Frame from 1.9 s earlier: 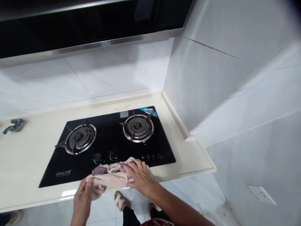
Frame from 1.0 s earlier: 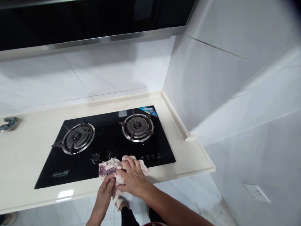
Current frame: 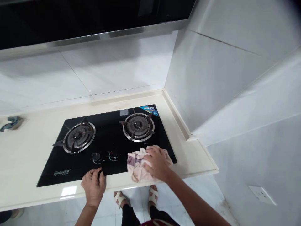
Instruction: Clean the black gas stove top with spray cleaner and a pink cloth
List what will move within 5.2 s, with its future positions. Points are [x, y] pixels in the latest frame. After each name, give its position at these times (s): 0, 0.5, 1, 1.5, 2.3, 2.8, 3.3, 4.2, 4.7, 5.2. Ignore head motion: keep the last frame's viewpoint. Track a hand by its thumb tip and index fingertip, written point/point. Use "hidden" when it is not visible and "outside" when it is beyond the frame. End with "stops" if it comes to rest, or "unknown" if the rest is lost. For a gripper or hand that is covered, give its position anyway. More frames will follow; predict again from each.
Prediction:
pink cloth with purple patch: [145, 164] [164, 137] [184, 163] [171, 134] [191, 157] [189, 165] [157, 174] [150, 189] [179, 175] [172, 170]
left hand: [102, 173]/[101, 169] [102, 173]/[101, 169] [102, 172]/[101, 169] [102, 172]/[100, 169] [138, 167]/[139, 159] stops
right hand: [144, 165]/[143, 159] [163, 134]/[160, 129] [181, 163]/[181, 162] [164, 130]/[162, 130] [183, 153]/[183, 151] [174, 164]/[176, 163] [151, 180]/[152, 178] [154, 187]/[155, 191] [195, 173]/[198, 176] [165, 172]/[166, 163]

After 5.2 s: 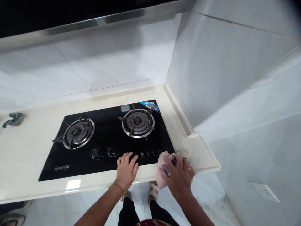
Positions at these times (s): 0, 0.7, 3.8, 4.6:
pink cloth with purple patch: [170, 166] [194, 147] [136, 170] [168, 138]
right hand: [163, 169]/[164, 159] [190, 144]/[194, 139] [109, 184]/[107, 185] [166, 139]/[167, 132]

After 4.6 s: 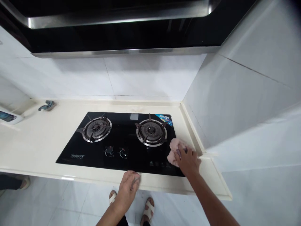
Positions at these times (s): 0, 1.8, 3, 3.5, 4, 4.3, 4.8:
pink cloth with purple patch: [179, 152] hidden [74, 166] [89, 158] [89, 163] [101, 153] [103, 146]
left hand: [137, 180]/[140, 178] [64, 160]/[65, 156] stops

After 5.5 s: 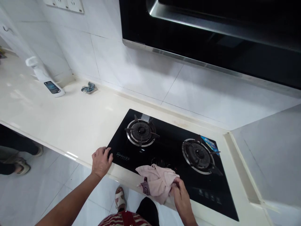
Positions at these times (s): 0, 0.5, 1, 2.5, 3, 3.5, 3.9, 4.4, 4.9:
pink cloth with purple patch: [158, 181] [155, 183] hidden [186, 179] [191, 198] [193, 190] [192, 187] [190, 189] [185, 191]
right hand: [171, 185]/[170, 179] [154, 193]/[155, 184] unknown

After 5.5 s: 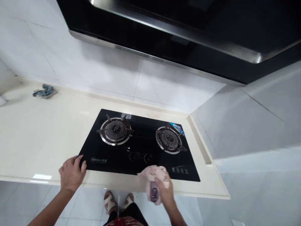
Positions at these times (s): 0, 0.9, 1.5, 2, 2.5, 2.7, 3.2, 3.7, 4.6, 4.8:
pink cloth with purple patch: [154, 181] [192, 160] [153, 183] [212, 182] [152, 179] [106, 179] [85, 177] [115, 162] [94, 176] [101, 174]
left hand: [84, 162]/[82, 157] [84, 160]/[83, 155] [84, 159]/[81, 155] [85, 161]/[81, 156] [85, 163]/[84, 157] [83, 164]/[83, 159] [30, 160]/[33, 156] [31, 161]/[34, 156] [32, 162]/[35, 159] [32, 163]/[35, 160]
right hand: [155, 178]/[157, 170] [187, 158]/[193, 155] [156, 182]/[156, 172] [209, 180]/[221, 183] [145, 179]/[156, 175] [97, 184]/[105, 173] [93, 169]/[101, 159] [110, 163]/[123, 156] [101, 185]/[104, 178] [106, 178]/[112, 173]

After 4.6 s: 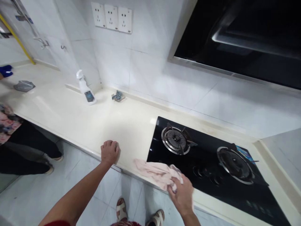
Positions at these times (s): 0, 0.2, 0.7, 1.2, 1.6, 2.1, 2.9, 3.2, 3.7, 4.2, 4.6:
pink cloth with purple patch: [160, 174] [166, 175] [147, 148] [155, 123] [145, 119] [134, 153] [124, 151] [130, 149] [127, 153] [101, 136] [119, 110]
left hand: [117, 147]/[117, 145] [117, 147]/[117, 145] [116, 148]/[116, 145] [115, 148]/[116, 144] [115, 148]/[116, 144] [114, 149]/[116, 145] [120, 155]/[122, 145] [137, 165]/[138, 148] [125, 161]/[129, 155] [105, 140]/[105, 131] [127, 112]/[123, 107]
right hand: [170, 185]/[171, 180] [175, 180]/[177, 177] [144, 143]/[149, 135] [158, 118]/[160, 116] [137, 115]/[141, 111] [128, 159]/[124, 149] [129, 155]/[131, 145] [160, 162]/[165, 158] [158, 160]/[164, 156] stops

